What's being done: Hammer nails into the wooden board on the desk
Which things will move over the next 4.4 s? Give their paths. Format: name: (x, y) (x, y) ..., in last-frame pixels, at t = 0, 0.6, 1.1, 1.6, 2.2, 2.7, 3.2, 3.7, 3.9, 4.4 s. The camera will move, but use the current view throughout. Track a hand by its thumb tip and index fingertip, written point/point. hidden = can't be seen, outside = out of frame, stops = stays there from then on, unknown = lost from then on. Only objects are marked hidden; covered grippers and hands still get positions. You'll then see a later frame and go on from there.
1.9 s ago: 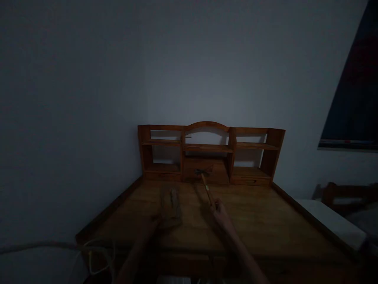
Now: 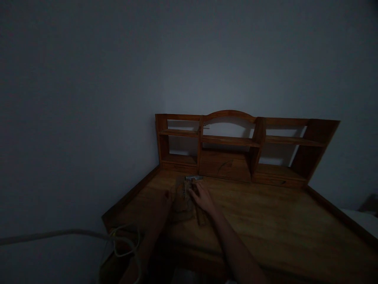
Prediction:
bunch of metal nails: (184, 191) (184, 191) (185, 190) (193, 179) hidden hidden hidden hidden hidden hidden
right hand: (191, 190)/(193, 183) (188, 199)/(188, 190) (188, 200)/(187, 191) (188, 200)/(187, 191) (186, 199)/(184, 190) stops

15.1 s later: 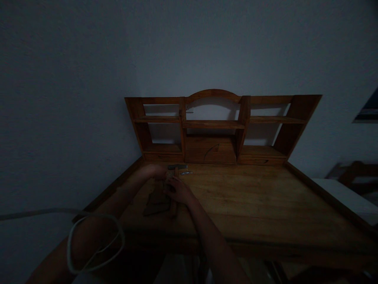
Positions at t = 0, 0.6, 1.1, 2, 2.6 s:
left hand: (167, 175)/(163, 177) (184, 172)/(184, 173) stops

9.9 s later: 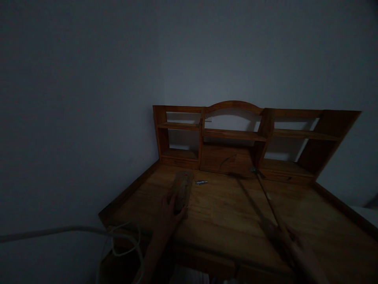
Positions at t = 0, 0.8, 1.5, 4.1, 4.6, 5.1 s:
left hand: (184, 206)/(177, 194) (186, 207)/(180, 197) (182, 207)/(179, 198) (184, 213)/(197, 200) (182, 212)/(194, 200) (180, 201)/(186, 199)

